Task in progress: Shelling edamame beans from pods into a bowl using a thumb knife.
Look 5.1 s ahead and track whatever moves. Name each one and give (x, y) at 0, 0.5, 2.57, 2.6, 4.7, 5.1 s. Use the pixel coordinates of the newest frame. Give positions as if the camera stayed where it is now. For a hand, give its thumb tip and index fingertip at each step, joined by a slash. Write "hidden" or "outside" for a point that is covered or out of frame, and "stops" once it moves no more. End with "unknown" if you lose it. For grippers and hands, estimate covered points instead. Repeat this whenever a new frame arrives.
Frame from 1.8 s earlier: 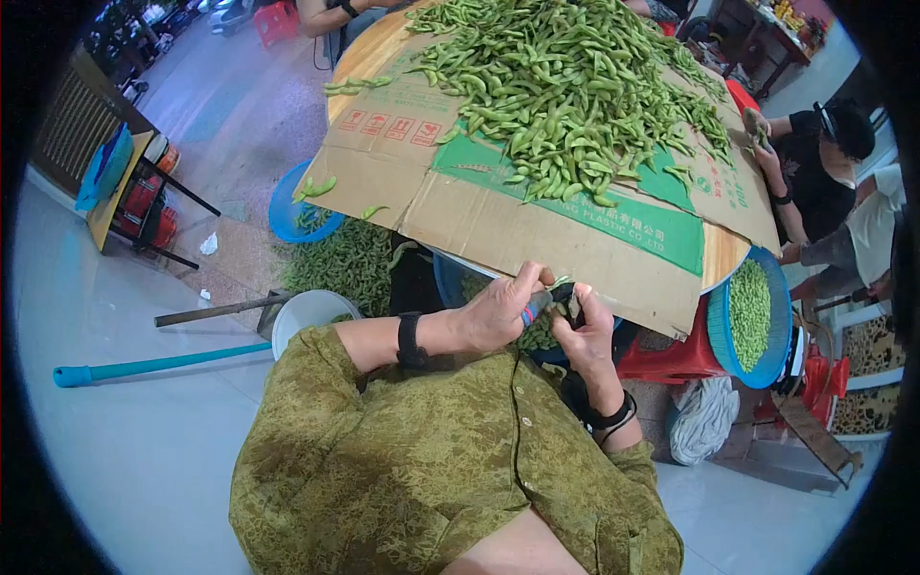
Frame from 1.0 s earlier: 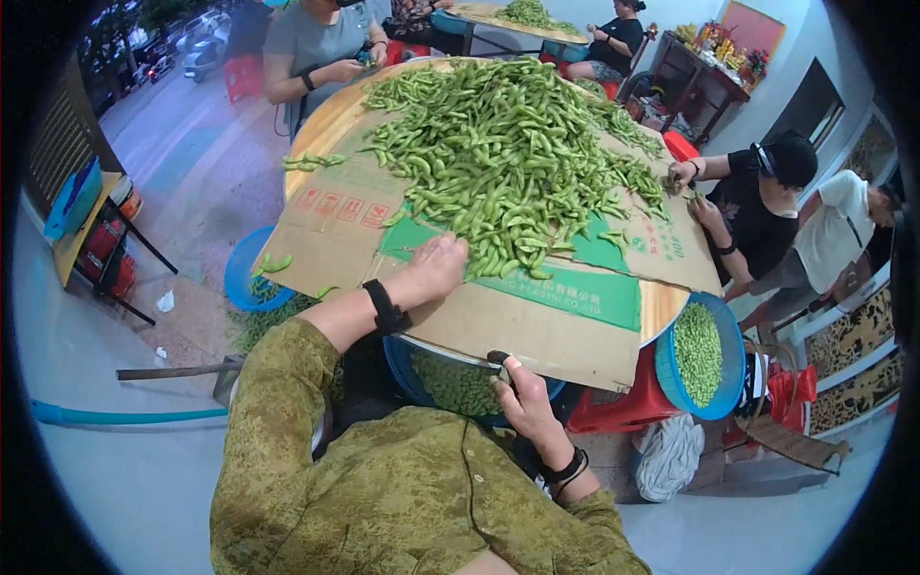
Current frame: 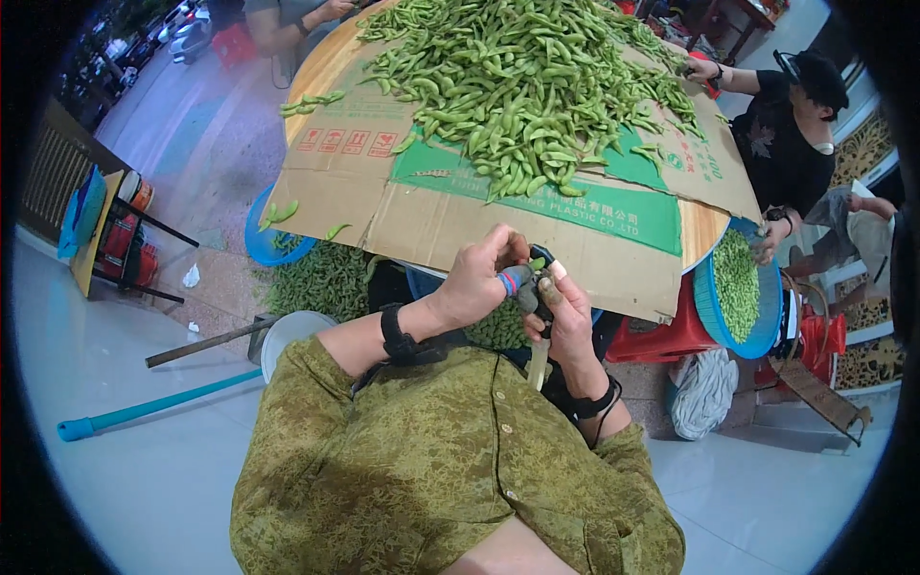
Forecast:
small knife with cream handle: (539, 354) (542, 352) (535, 359) (535, 358) (543, 304) (550, 314)
green edamame pod: (536, 264) (538, 278) (535, 270) (535, 270) (477, 309) hidden
left hand: (522, 272)/(521, 256) (523, 274)/(523, 250) (523, 273)/(527, 269) (523, 273)/(527, 269) (461, 318)/(463, 312) (510, 217)/(508, 212)
right hand: (545, 282)/(532, 259) (540, 292)/(529, 267) (546, 285)/(529, 261) (545, 285)/(529, 262) (532, 306)/(538, 286) (538, 314)/(541, 292)

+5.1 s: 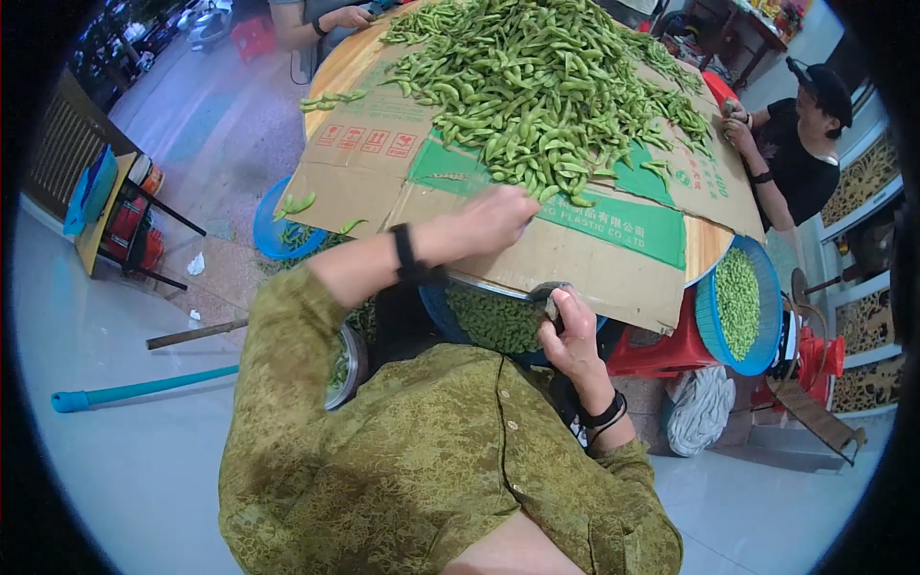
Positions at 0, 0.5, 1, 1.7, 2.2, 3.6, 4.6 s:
small knife with cream handle: (556, 319) (561, 354) (552, 351) (558, 368) (561, 367) (551, 358) (550, 318)
green edamame pod: hidden hidden (568, 252) (566, 275) (557, 272) (551, 273) (512, 313)
left hand: (523, 224)/(521, 218) (528, 198)/(538, 193) (552, 258)/(556, 254) (543, 274)/(550, 280) (524, 282)/(539, 269) (529, 281)/(533, 273) (487, 318)/(494, 315)
right hand: (545, 319)/(549, 297) (566, 292)/(563, 265) (580, 274)/(564, 262) (579, 283)/(556, 264) (573, 281)/(551, 261) (552, 292)/(549, 276) (538, 316)/(539, 296)

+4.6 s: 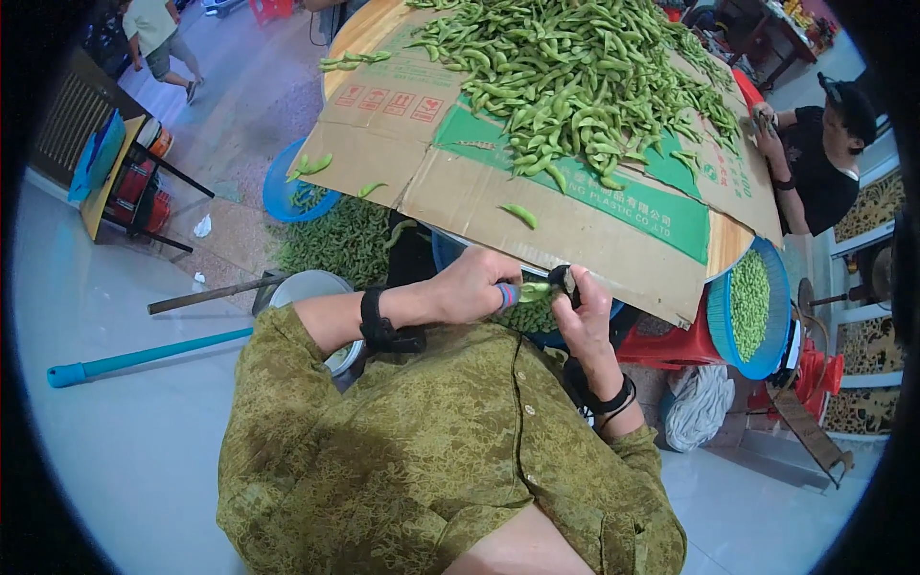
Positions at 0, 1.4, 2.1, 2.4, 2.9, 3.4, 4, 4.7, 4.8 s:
small knife with cream handle: (571, 299) (577, 354) (561, 351) (564, 352) (567, 354) (567, 348) (587, 337) (581, 293) (577, 293)
green edamame pod: (520, 214) (530, 220) (572, 261) (576, 264) (567, 264) (578, 273) (576, 285) (565, 285) (542, 298)
left hand: (508, 294)/(514, 291) (513, 224)/(525, 209) (555, 264)/(557, 265) (555, 262)/(559, 262) (548, 267)/(556, 257) (568, 272)/(573, 257) (563, 285)/(566, 280) (547, 292)/(549, 296) (530, 299)/(534, 299)
right hand: (559, 296)/(562, 275) (568, 284)/(572, 260) (574, 278)/(562, 249) (575, 283)/(565, 252) (580, 271)/(565, 266) (587, 269)/(576, 250) (585, 285)/(587, 265) (572, 294)/(574, 279) (568, 288)/(574, 277)

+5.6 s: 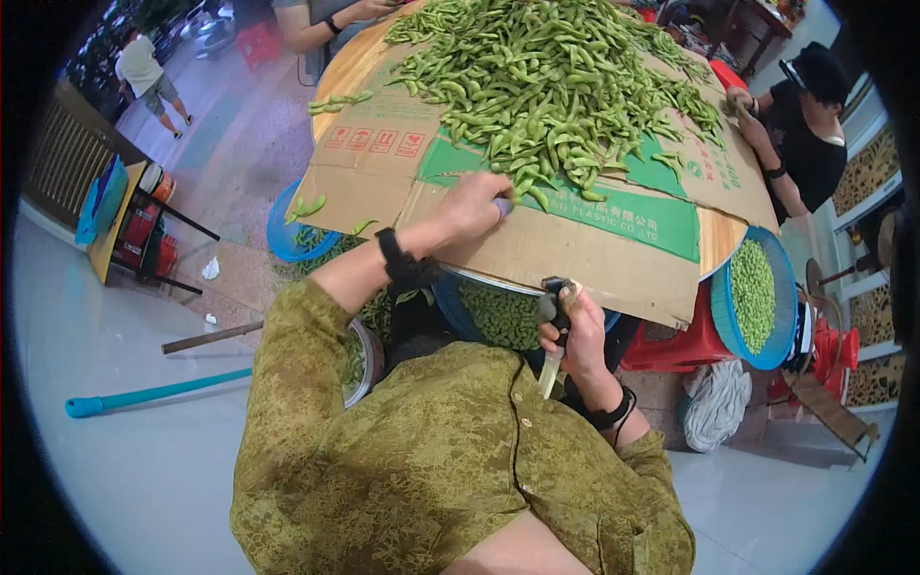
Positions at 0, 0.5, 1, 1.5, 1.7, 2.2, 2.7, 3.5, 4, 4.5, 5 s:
small knife with cream handle: (552, 365) (553, 359) (560, 360) (567, 344) (567, 310) (566, 356) (551, 349) (555, 356) (559, 363) (562, 369) (557, 359)
green edamame pod: hidden (553, 270) (557, 279) (530, 286) hidden hidden hidden hidden hidden hidden hidden
green edamame pod: hidden hidden hidden hidden hidden hidden (547, 263) (548, 282) (547, 268) (547, 263) (557, 256)
left hand: (502, 203)/(507, 197) (543, 277)/(545, 277) (543, 280)/(545, 279) (518, 288)/(518, 283) (431, 275)/(426, 268) (501, 203)/(498, 197) (538, 270)/(540, 266) (533, 271)/(539, 270) (526, 276)/(540, 256) (518, 281)/(541, 255) (543, 250)/(548, 245)
right hand: (567, 290)/(550, 283) (570, 285)/(554, 259) (566, 292)/(552, 266) (558, 298)/(562, 276) (554, 309)/(554, 282) (572, 293)/(564, 268) (553, 283)/(544, 254) (552, 295)/(544, 268) (563, 278)/(544, 266) (557, 276)/(546, 276) (565, 269)/(549, 272)

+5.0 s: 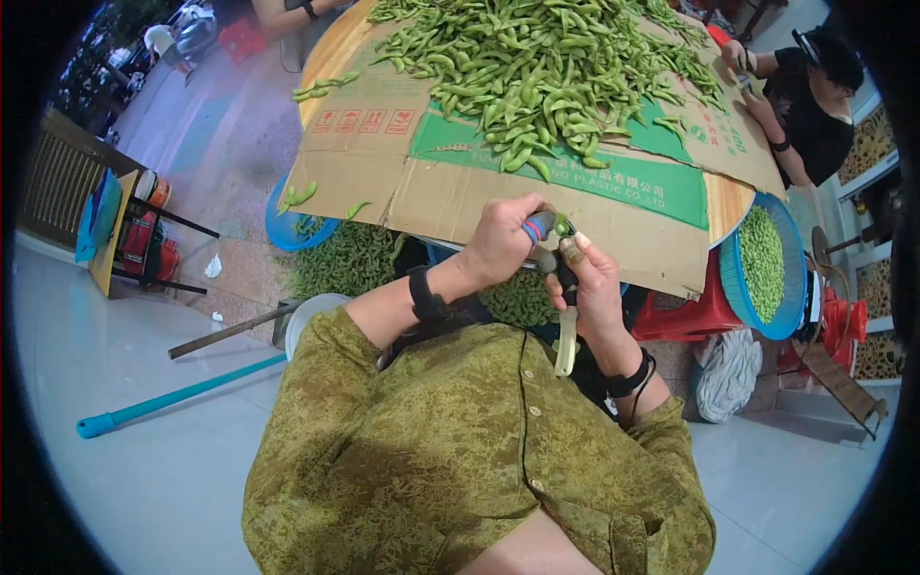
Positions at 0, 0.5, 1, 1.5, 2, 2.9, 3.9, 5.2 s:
small knife with cream handle: (566, 335) (580, 264) (576, 275) (576, 325) (563, 324) (569, 332) (582, 348) (587, 336)
green edamame pod: (561, 227) (555, 246) hidden hidden hidden hidden hidden hidden
green edamame pod: hidden hidden hidden hidden (560, 221) (570, 232) (565, 239) (577, 253)
left hand: (546, 222)/(550, 216) (539, 258)/(557, 236) (437, 276)/(442, 264) (518, 161)/(511, 154) (545, 227)/(548, 226) (547, 239)/(549, 236) (536, 250)/(549, 239) (539, 267)/(560, 253)
right hand: (570, 240)/(554, 244) (565, 260)/(575, 241) (558, 272)/(564, 262) (572, 257)/(563, 240) (571, 237)/(555, 228) (574, 254)/(558, 228) (581, 247)/(574, 255) (589, 259)/(578, 237)

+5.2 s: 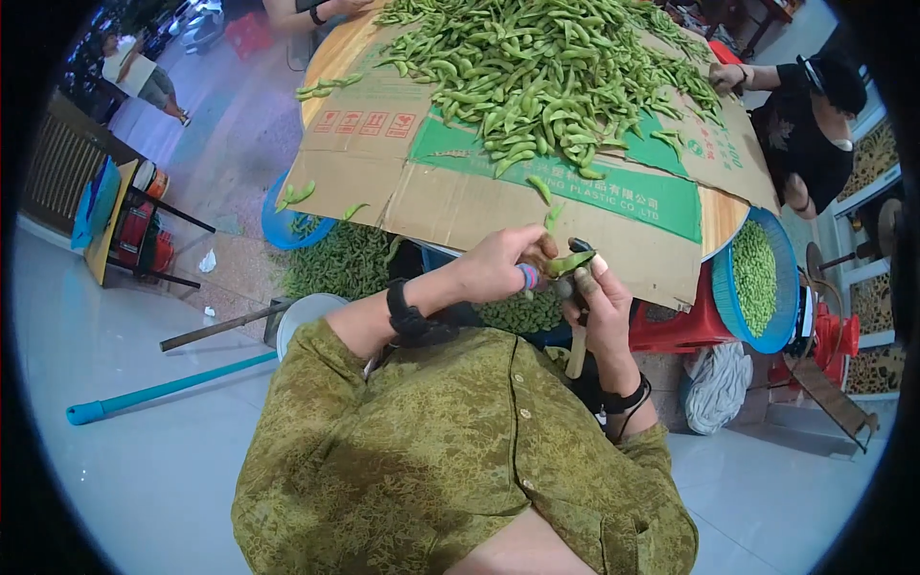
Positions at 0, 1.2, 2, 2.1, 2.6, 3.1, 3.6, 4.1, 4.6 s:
small knife with cream handle: (578, 345) (562, 341) (567, 348) (568, 353) (579, 361) (566, 355) (558, 336) stops
green edamame pod: (571, 262) (404, 195) stops
green edamame pod: (552, 216) (567, 254) (565, 260) (557, 264) (561, 260) (565, 245) (560, 249) (558, 263) (559, 258)
left hand: (533, 275)/(554, 261) (553, 255)/(559, 250) (550, 264)/(551, 260) (547, 270)/(548, 254) (523, 271)/(546, 251) (538, 262)/(554, 236) (541, 232)/(542, 233) (536, 264)/(547, 261) (535, 262)/(540, 255)
right hand: (582, 269)/(572, 247) (579, 266)/(561, 263) (573, 274)/(561, 248) (573, 274)/(560, 249) (584, 272)/(558, 243) (575, 262)/(556, 236) (566, 264)/(555, 263) (566, 268)/(566, 258) (558, 269)/(552, 264)

